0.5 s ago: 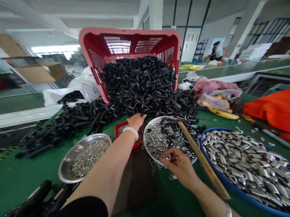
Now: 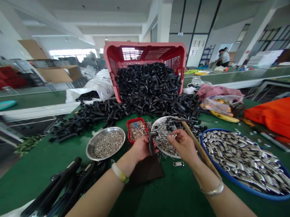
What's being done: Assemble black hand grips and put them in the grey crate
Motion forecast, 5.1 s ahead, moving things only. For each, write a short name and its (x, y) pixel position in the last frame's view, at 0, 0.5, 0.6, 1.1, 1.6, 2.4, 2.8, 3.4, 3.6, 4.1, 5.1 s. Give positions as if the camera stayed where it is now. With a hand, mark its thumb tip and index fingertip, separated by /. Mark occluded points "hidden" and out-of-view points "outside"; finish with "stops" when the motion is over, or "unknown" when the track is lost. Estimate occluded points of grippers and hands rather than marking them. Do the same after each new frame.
black plastic grip handle: (151, 145) (146, 157) (144, 160) (139, 158) (139, 156) (140, 158) (139, 158) (139, 158) (138, 159) (137, 159) (137, 156)
small silver spring: (173, 136) (151, 137) (149, 138) (144, 142) hidden hidden hidden hidden hidden (135, 143) (141, 141)
small metal adjusting bolt: hidden hidden hidden hidden hidden hidden hidden (142, 141) (138, 145) (136, 151) hidden
left hand: (149, 139)/(153, 137) (146, 140)/(149, 150) (145, 140)/(147, 152) (139, 142)/(143, 149) (139, 141)/(141, 145) (138, 140)/(143, 145) (139, 140)/(143, 146) (138, 141)/(142, 145) (134, 141)/(141, 147) (128, 145)/(141, 150) (140, 142)/(140, 145)
right hand: (168, 136)/(171, 135) (145, 140)/(149, 138) (143, 141)/(147, 139) (151, 133)/(155, 139) (166, 140)/(166, 141) (138, 147)/(143, 145) (163, 126)/(164, 125) (145, 140)/(144, 134) (140, 150)/(136, 145) (141, 162)/(135, 157) (142, 142)/(148, 145)

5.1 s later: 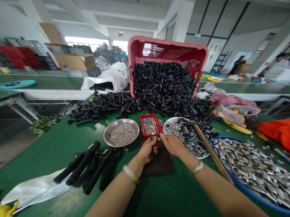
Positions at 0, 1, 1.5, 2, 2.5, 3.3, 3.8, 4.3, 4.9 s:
wooden-handled hammer: (209, 148) (209, 148) (209, 148) (209, 148) (209, 148) (209, 148) (209, 148) (200, 149) (187, 150)
small silver spring: (157, 136) (158, 139) (162, 146) (163, 148) stops
left hand: (158, 136)/(156, 139) (163, 140)/(159, 142) (160, 158)/(156, 145) (153, 131)/(153, 129) (151, 127)/(150, 127) (160, 140)/(158, 141) (160, 144)/(158, 145) (159, 157)/(155, 144) (159, 158)/(153, 143)
right hand: (160, 137)/(162, 141) (163, 139)/(163, 148) (162, 148)/(161, 145) (174, 153)/(171, 151) (175, 153)/(171, 152) (175, 154)/(171, 153) (200, 144)/(199, 140) unknown

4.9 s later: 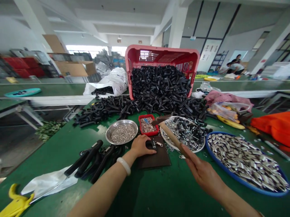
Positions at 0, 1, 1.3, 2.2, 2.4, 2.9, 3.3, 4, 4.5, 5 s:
wooden-handled hammer: (178, 143) (194, 141) stops
black plastic grip handle: (149, 145) (152, 144) (146, 153) (146, 153) (145, 153) (146, 153) (149, 148) (155, 148) (153, 150) (153, 151)
black plastic grip handle: hidden hidden hidden hidden hidden (91, 131) (142, 145) (145, 148) (146, 151) (145, 150)
small silver spring: (159, 144) (157, 140) (156, 139) (156, 140) (156, 140) (155, 140) (155, 134) (153, 133) (156, 138) (156, 140)
left hand: (155, 153)/(150, 141) (147, 133)/(142, 131) (113, 119)/(118, 117) unknown
right hand: (185, 161)/(179, 146) (154, 133)/(154, 135) (150, 139)/(150, 142) (151, 140)/(150, 143) (151, 140)/(150, 143) (151, 139)/(150, 142) (151, 134)/(150, 130) (153, 134)/(153, 132) (154, 139)/(154, 141) (153, 134)/(153, 139)

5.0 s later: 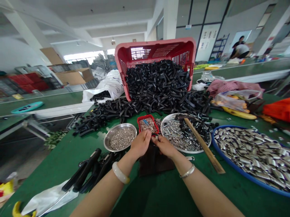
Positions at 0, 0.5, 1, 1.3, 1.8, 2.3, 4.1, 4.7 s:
black plastic grip handle: (153, 154) (152, 149) (152, 154) (146, 155) (146, 155) (146, 155) (151, 155) (154, 154)
black plastic grip handle: (144, 156) (145, 143) (147, 145) (145, 146) (145, 146) (145, 146) hidden hidden
left hand: (152, 134)/(152, 133) (159, 154)/(146, 134) (159, 166)/(155, 139) (151, 139)/(149, 133) (148, 129)/(146, 129) (151, 142)/(149, 142) (160, 164)/(155, 138) (161, 163)/(155, 138)
right hand: (152, 137)/(153, 141) (151, 137)/(148, 139) (150, 130)/(150, 130) (149, 129)/(149, 129) (153, 127)/(151, 126) (161, 142)/(160, 142) (178, 142)/(175, 135) (193, 138)/(191, 134)

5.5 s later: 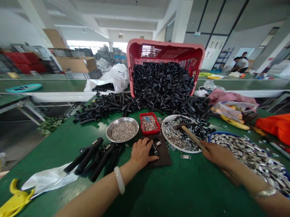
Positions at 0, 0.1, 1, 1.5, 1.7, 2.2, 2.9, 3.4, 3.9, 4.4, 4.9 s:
black plastic grip handle: (152, 151) (152, 151) (148, 156) stops
black plastic grip handle: hidden hidden (147, 143) (144, 138) (144, 139) (143, 138) (142, 139) (144, 139) (142, 145) stops
small blue-handled tool: (148, 121) (148, 121) (148, 121) (148, 121) (147, 118) (160, 132) (161, 130) (164, 121) (154, 121) (146, 122) (146, 122)
left hand: (158, 157)/(153, 140) (158, 157)/(152, 141) (150, 140)/(144, 139) (149, 139)/(145, 135) (150, 139)/(146, 136) (150, 139)/(145, 136) (149, 139)/(146, 136) (148, 138)/(146, 134) (130, 134)/(129, 134) (126, 130)/(126, 131) (130, 129)/(128, 130)
right hand: (201, 147)/(197, 140) (191, 145)/(185, 138) (159, 139)/(159, 139) (146, 121)/(147, 119) (148, 121)/(149, 120) (156, 136)/(156, 136) (155, 132)/(157, 132) (157, 124)/(157, 124) (137, 127)/(138, 127) (130, 130)/(131, 128) (133, 129)/(131, 129)

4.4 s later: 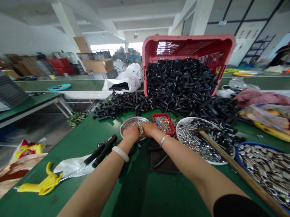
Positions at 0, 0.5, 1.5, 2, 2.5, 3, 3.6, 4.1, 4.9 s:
left hand: (138, 131)/(139, 131) (142, 130)/(140, 130) (164, 143)/(162, 142) (164, 143)/(162, 142) (168, 135)/(167, 140) (165, 135)/(164, 139) (157, 144)/(158, 142) (156, 144)/(157, 142) (160, 143)/(162, 138)
right hand: (142, 130)/(143, 129) (145, 130)/(144, 130) (175, 142)/(172, 140) (175, 144)/(171, 142) (168, 138)/(166, 136) (167, 141)/(167, 141) (168, 147)/(167, 147) stops

